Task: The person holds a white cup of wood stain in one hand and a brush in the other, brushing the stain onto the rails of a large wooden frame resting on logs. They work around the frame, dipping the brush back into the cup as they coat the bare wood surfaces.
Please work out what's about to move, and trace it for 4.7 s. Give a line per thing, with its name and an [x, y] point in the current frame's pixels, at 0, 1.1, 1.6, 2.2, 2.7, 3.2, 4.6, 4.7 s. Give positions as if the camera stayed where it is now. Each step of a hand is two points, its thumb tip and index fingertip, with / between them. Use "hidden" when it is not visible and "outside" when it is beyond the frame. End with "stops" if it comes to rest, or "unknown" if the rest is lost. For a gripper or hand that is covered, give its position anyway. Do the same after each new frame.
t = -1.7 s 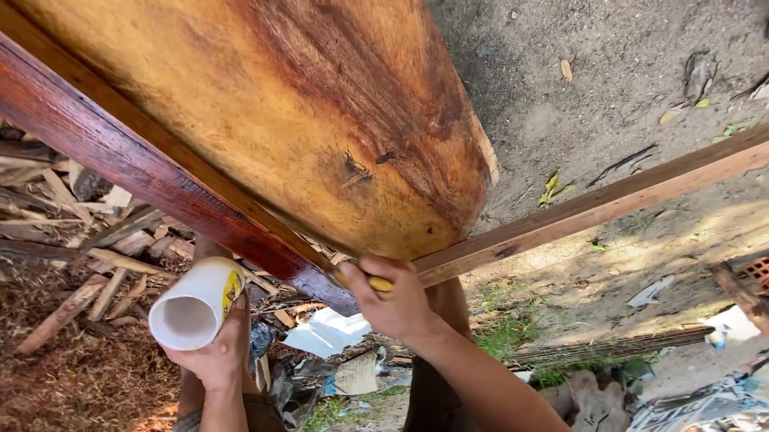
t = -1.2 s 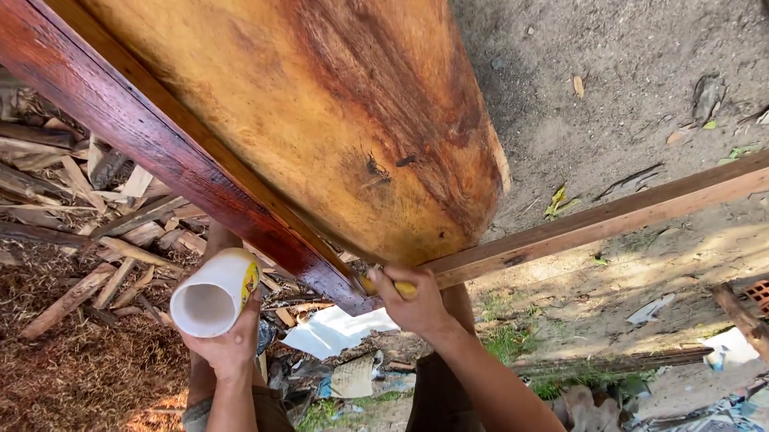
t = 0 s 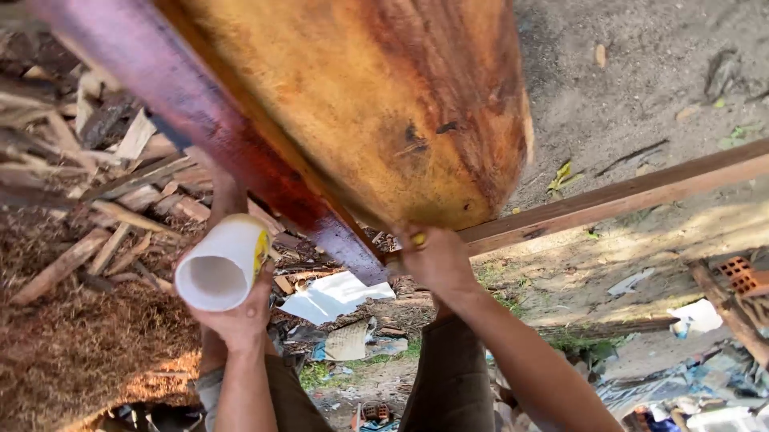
white plastic cup with yellow label: [223, 263] [330, 376] [406, 395] [464, 336] [423, 332] [427, 344] [393, 356] [390, 358]
yellow-handled paintbrush: [412, 242] [457, 275] [639, 281] [510, 412] [617, 246] [438, 321] [575, 266] [470, 286]
left hand: [262, 268]/[195, 251] [375, 373]/[302, 365] [422, 386]/[379, 391] [469, 342]/[456, 332] [436, 328]/[420, 324] [444, 343]/[410, 337] [413, 353]/[374, 352] [410, 358]/[372, 355]
right hand: [401, 229]/[405, 251] [446, 304]/[447, 294] [631, 292]/[639, 288] [501, 414]/[505, 409] [629, 250]/[629, 247] [437, 337]/[435, 336] [569, 276]/[567, 274] [466, 303]/[463, 301]

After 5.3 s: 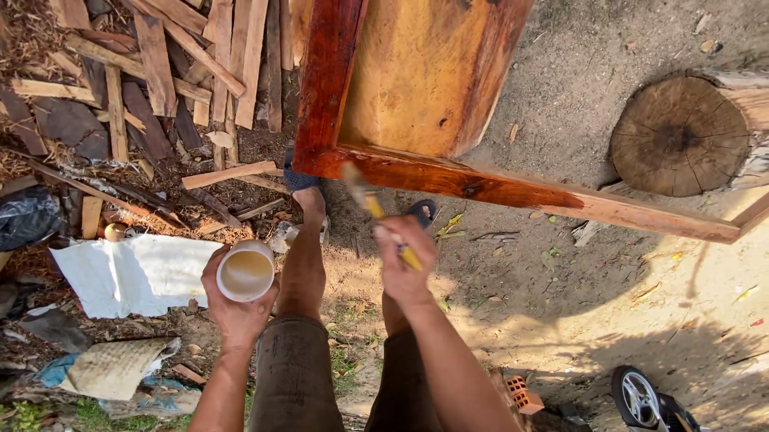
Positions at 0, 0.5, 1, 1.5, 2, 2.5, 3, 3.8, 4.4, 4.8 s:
white plastic cup with yellow label: [246, 271] [225, 256] [201, 242] [202, 245] [233, 243] [342, 268] [374, 303] [336, 319] [370, 309] [440, 298]
yellow-handled paintbrush: [381, 217] [548, 205] [364, 163] [418, 140] [444, 146] [481, 150] [473, 150] [610, 209] [582, 225] [513, 239]
left hand: [271, 278]/[221, 254] [257, 263]/[202, 235] [242, 253]/[174, 217] [238, 257]/[173, 223] [268, 254]/[206, 220] [373, 270]/[317, 257] [402, 301]/[346, 294] [365, 322]/[314, 306] [390, 317]/[354, 291] [453, 307]/[433, 283]
right hand: [379, 229]/[379, 224] [543, 204]/[543, 202] [365, 169]/[360, 167] [430, 123]/[422, 129] [449, 132]/[455, 155] [478, 133]/[485, 159] [473, 126]/[485, 152] [616, 198]/[605, 213] [583, 238]/[586, 234] [503, 260]/[509, 251]

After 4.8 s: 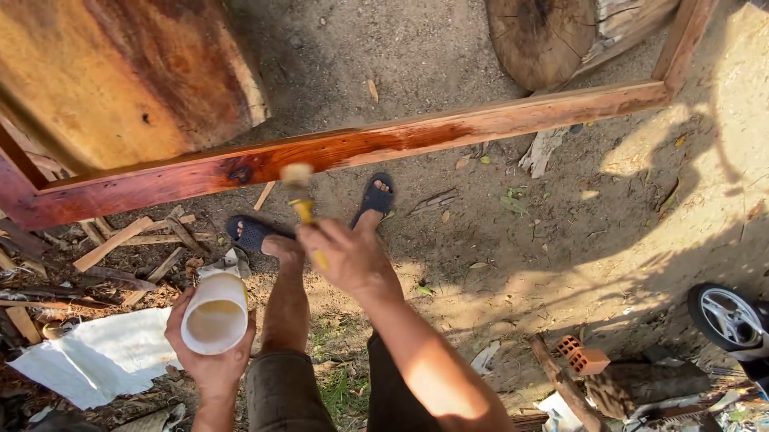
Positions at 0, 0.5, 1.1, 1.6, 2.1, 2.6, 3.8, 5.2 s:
white plastic cup with yellow label: [216, 314] [341, 228] [430, 186] [363, 211] [379, 234] [376, 243] [212, 273] [178, 279]
yellow-handled paintbrush: [306, 216] [532, 231] [523, 219] [610, 137] [530, 157] [424, 169] [506, 76] [149, 139]
left hand: [253, 317]/[188, 302] [360, 235]/[337, 206] [433, 206]/[426, 163] [375, 222]/[351, 192] [395, 238]/[368, 212] [396, 249]/[362, 222] [246, 276]/[185, 260] [215, 285]/[147, 266]
right hand: [306, 244]/[305, 231] [536, 239]/[544, 231] [526, 231]/[526, 224] [598, 140]/[603, 145] [525, 169]/[530, 166] [417, 192]/[417, 183] [493, 63]/[486, 75] [139, 138]/[139, 143]

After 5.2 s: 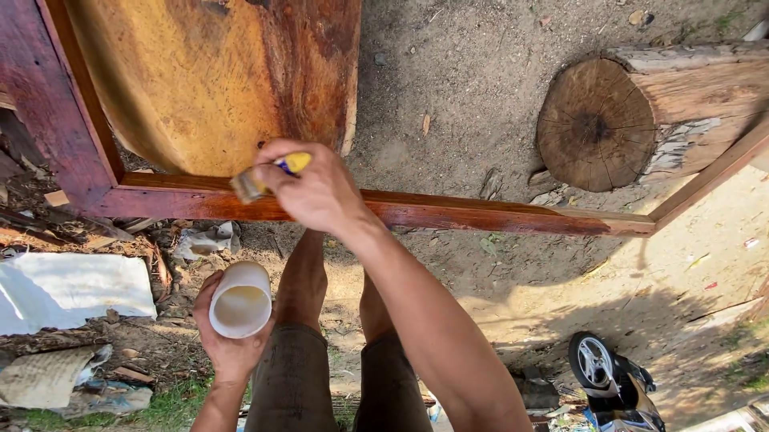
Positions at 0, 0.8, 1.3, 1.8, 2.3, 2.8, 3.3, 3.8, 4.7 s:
white plastic cup with yellow label: [242, 300] [277, 297] [345, 311] [410, 313] [427, 333] [406, 319] [402, 276] [410, 282] [360, 356]
yellow-handled paintbrush: [270, 174] [364, 259] [397, 262] [615, 274] [533, 257] [598, 189] [613, 186] [563, 198] [573, 253]
left hand: [271, 309]/[216, 283] [305, 307]/[255, 276] [363, 304]/[340, 292] [421, 313]/[407, 302] [442, 331]/[417, 328] [426, 317]/[392, 307] [423, 287]/[389, 255] [431, 292]/[395, 259] [381, 352]/[349, 348]
right hand: [263, 173]/[256, 173] [361, 284]/[360, 276] [388, 290]/[391, 278] [609, 280]/[611, 280] [531, 264]/[526, 254] [594, 201]/[598, 196] [623, 186]/[612, 196] [568, 193]/[560, 189] [566, 261]/[568, 259]

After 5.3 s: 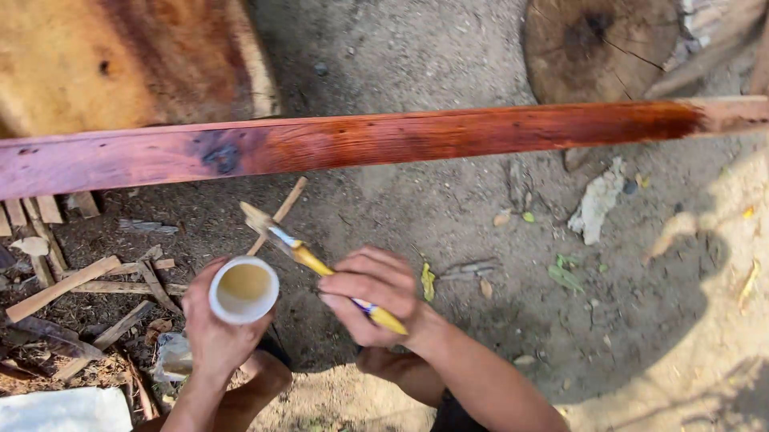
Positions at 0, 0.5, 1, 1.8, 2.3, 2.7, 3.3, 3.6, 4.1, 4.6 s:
white plastic cup with yellow label: [244, 290] [275, 259] [266, 206] [234, 231] [257, 244] [263, 252] [254, 279] [243, 284] [206, 243] [177, 209]
yellow-handled paintbrush: [322, 269] [279, 302] [334, 248] [414, 204] [446, 210] [581, 196] [531, 199] [364, 208] [339, 188] [236, 274]
left hand: [270, 303]/[219, 262] [287, 271]/[257, 232] [283, 233]/[252, 188] [264, 248]/[233, 209] [291, 257]/[258, 218] [273, 270]/[246, 229] [276, 294]/[242, 251] [260, 293]/[235, 256] unknown
right hand: [327, 293]/[327, 284] [269, 308]/[270, 302] [339, 267]/[336, 265] [424, 224]/[418, 221] [456, 220]/[454, 220] [571, 201]/[578, 196] [507, 204]/[509, 202] [362, 229]/[359, 231] [313, 207]/[318, 216] [242, 280]/[247, 275]

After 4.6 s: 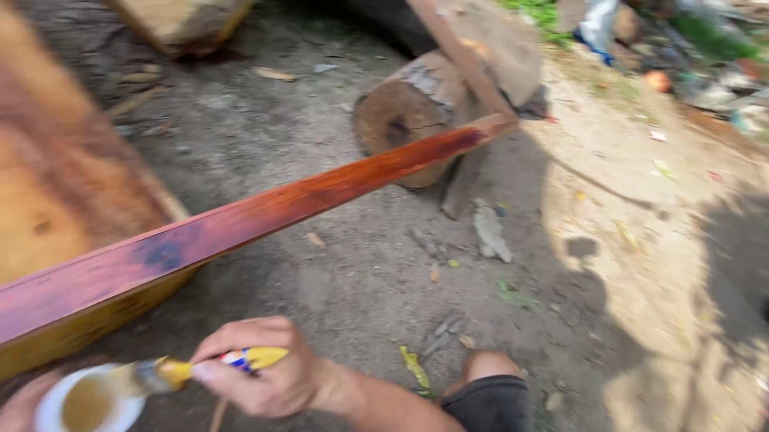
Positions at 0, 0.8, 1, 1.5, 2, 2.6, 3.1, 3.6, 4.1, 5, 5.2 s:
white plastic cup with yellow label: [89, 402] [98, 408] [8, 420] outside outside outside outside outside outside outside outside
yellow-handled paintbrush: [192, 370] [141, 431] outside outside [85, 376] [291, 292] [296, 275] [101, 404] [286, 231] outside outside
left hand: [89, 396]/[64, 357] outside/[41, 403] outside outside outside outside outside outside outside outside outside
right hand: [202, 373]/[206, 368] outside outside outside [102, 387]/[85, 387] [292, 313]/[289, 306] [305, 292]/[302, 288] [125, 425]/[119, 425] [274, 227]/[273, 220] outside outside

